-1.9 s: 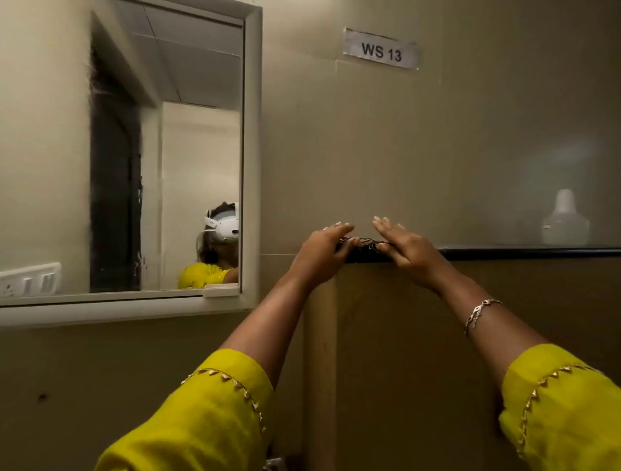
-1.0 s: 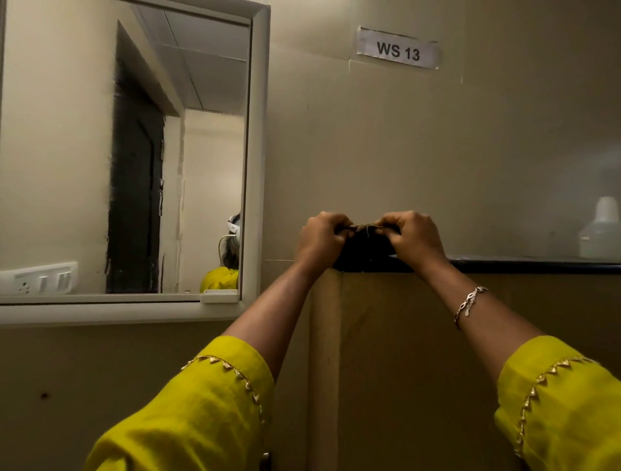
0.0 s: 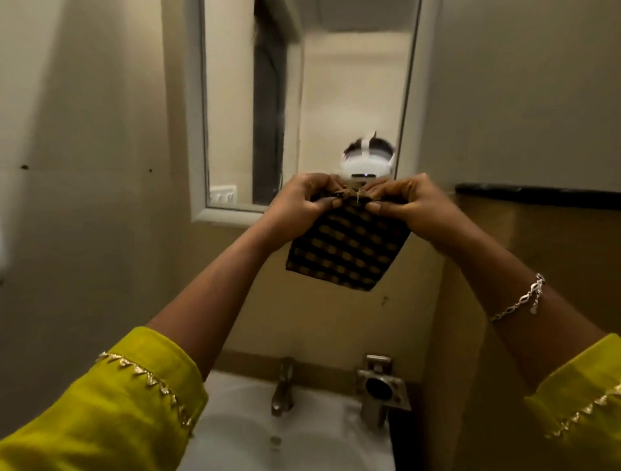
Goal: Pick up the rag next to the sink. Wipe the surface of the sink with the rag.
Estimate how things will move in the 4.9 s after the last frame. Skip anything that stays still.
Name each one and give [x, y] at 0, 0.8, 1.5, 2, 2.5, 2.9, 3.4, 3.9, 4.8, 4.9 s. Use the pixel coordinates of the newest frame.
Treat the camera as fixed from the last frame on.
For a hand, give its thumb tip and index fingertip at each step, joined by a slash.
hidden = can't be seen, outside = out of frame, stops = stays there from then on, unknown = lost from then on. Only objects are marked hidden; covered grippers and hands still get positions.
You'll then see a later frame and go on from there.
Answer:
dark checkered rag: [346, 243] [241, 429] [229, 457] [248, 412] [249, 414] [247, 404] [247, 404] [210, 392] [191, 409] [215, 405]
left hand: [342, 197]/[347, 202] [223, 379]/[225, 385] outside outside outside outside outside/[128, 470] outside/[127, 465] outside outside
right hand: [367, 205]/[361, 208] [245, 418]/[243, 416] [235, 441]/[226, 436] [227, 462]/[244, 415] [246, 446]/[248, 407] [233, 416]/[246, 402] [237, 417]/[247, 392] [201, 407]/[211, 404] [171, 428]/[182, 407] [199, 424]/[206, 397]

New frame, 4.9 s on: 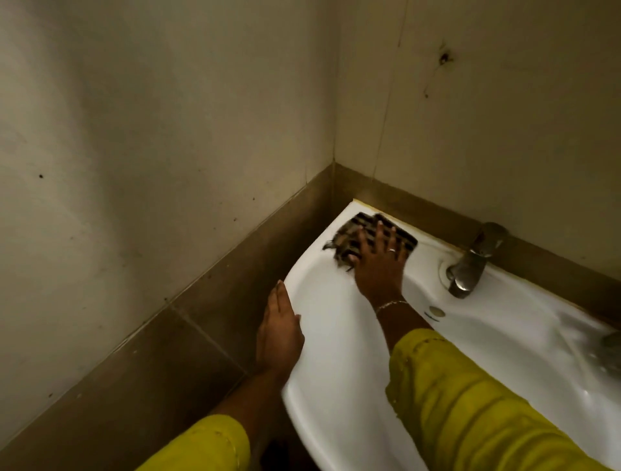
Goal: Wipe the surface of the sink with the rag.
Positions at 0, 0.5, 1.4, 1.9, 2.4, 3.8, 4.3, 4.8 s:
dark checkered rag: [372, 241] [405, 254] [310, 263] [304, 276] [290, 330] outside outside [599, 428]
left hand: [297, 309]/[276, 277] [298, 311]/[279, 279] [278, 297]/[263, 286] [252, 300]/[267, 299] [286, 311]/[292, 315] [375, 424]/[331, 376] [371, 423]/[340, 380] [376, 425]/[338, 386]
right hand: [353, 255]/[363, 229] [385, 265]/[399, 238] [284, 273]/[286, 264] [288, 272]/[309, 242] [278, 337]/[284, 295] outside outside [570, 436]/[610, 394]

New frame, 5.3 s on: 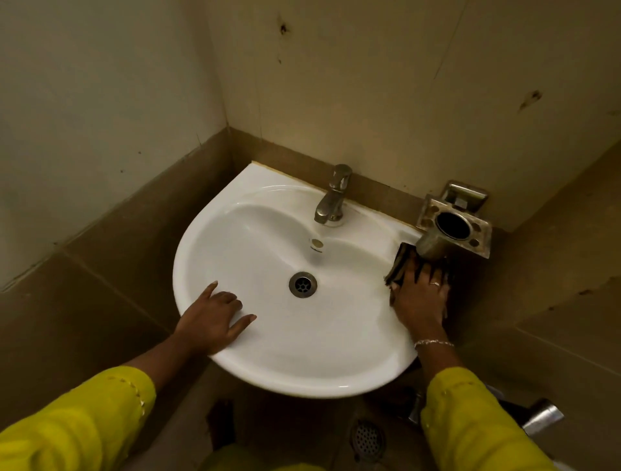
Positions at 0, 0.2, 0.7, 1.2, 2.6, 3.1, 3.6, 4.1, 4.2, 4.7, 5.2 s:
dark checkered rag: [414, 271] [412, 260] [395, 243] [361, 237] [281, 202] [223, 231] [219, 248] [226, 286] [228, 295] [267, 353] [381, 332]
left hand: [254, 314]/[237, 312] [254, 312]/[237, 312] [252, 307]/[239, 309] [251, 306]/[239, 305] [217, 271]/[195, 236] [214, 258]/[190, 235] [207, 257]/[183, 234] [206, 261]/[197, 237] [207, 257]/[204, 243] [231, 281]/[215, 264] [236, 289]/[219, 257]
right hand: [395, 292]/[416, 264] [387, 267]/[412, 254] [373, 222]/[400, 224] [330, 243]/[343, 222] [255, 214]/[258, 186] [203, 238]/[197, 222] [187, 246]/[204, 221] [188, 289]/[197, 263] [175, 293]/[187, 282] [239, 367]/[240, 335] [358, 365]/[345, 341]

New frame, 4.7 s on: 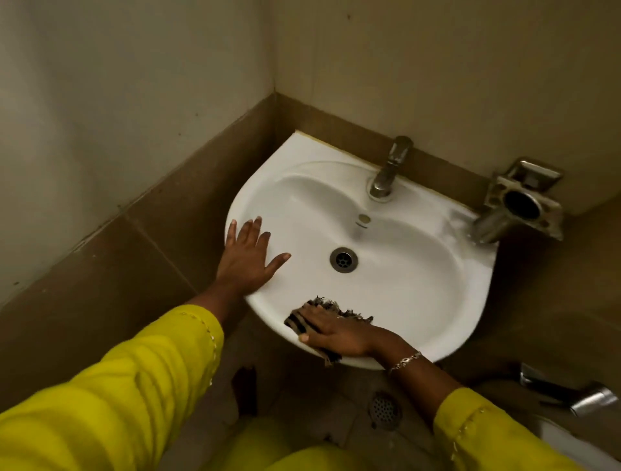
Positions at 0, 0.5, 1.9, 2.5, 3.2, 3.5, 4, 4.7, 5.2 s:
dark checkered rag: [325, 325] [445, 312] [415, 258] [349, 326] [279, 219] [300, 197] [341, 215] [290, 220] [282, 275]
left hand: [291, 252]/[267, 235] [296, 261]/[270, 229] [293, 255]/[270, 230] [292, 250]/[274, 227] [284, 236]/[267, 213] [282, 237]/[264, 218] [286, 239]/[268, 218] [281, 236]/[267, 218] [276, 239]/[266, 215]
right hand: [300, 336]/[295, 306] [432, 343]/[398, 319] [404, 296]/[411, 281] [357, 353]/[351, 330] [250, 234]/[252, 213] [285, 217]/[278, 190] [340, 226]/[327, 206] [272, 225]/[275, 204] [256, 280]/[255, 256]

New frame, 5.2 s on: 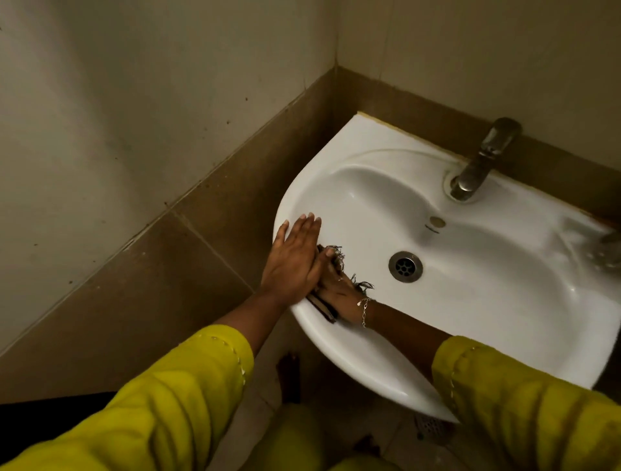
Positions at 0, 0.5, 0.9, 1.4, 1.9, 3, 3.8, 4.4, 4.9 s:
dark checkered rag: [332, 284] [445, 362] [526, 310] [443, 232] [474, 264] [351, 245] [408, 217] [355, 263] [426, 325]
left hand: [328, 247]/[317, 215] [329, 250]/[315, 219] [336, 248]/[316, 223] [335, 245]/[315, 229] [335, 247]/[314, 228] [329, 252]/[317, 233] [329, 252]/[316, 231] [325, 252]/[315, 232] [325, 255]/[310, 237]
right hand: [303, 288]/[304, 259] [422, 368]/[405, 337] [491, 314]/[503, 315] [438, 247]/[413, 228] [464, 286]/[475, 276] [335, 255]/[323, 230] [410, 238]/[396, 213] [333, 271]/[332, 240] [404, 333]/[389, 302]

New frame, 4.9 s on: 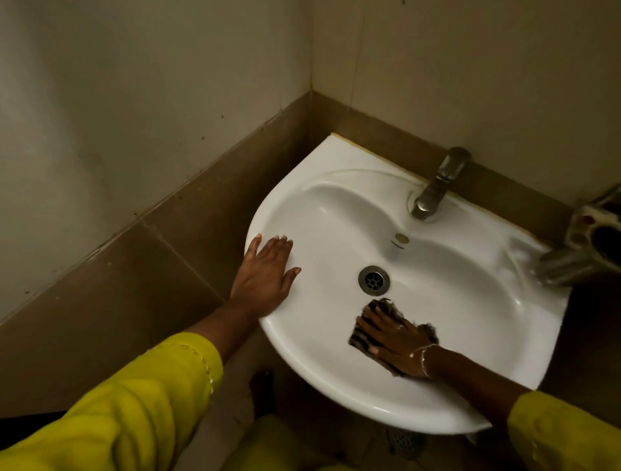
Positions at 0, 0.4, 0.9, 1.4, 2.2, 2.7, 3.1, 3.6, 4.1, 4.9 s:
dark checkered rag: [390, 336] [423, 294] [415, 299] [355, 301] [371, 274] [371, 230] [397, 254] [421, 313] [439, 300] outside
left hand: [295, 267]/[282, 250] [295, 266]/[283, 249] [295, 265]/[283, 249] [297, 264]/[286, 245] [295, 265]/[285, 248] [291, 265]/[285, 248] [290, 266]/[284, 250] [287, 268]/[283, 252] [304, 277]/[284, 286] outside
right hand: [367, 344]/[357, 314] [414, 314]/[412, 302] [392, 304]/[393, 273] [338, 297]/[334, 282] [386, 244]/[364, 249] [365, 252]/[349, 226] [399, 273]/[377, 253] [399, 281]/[402, 278] [493, 302]/[433, 267] unknown

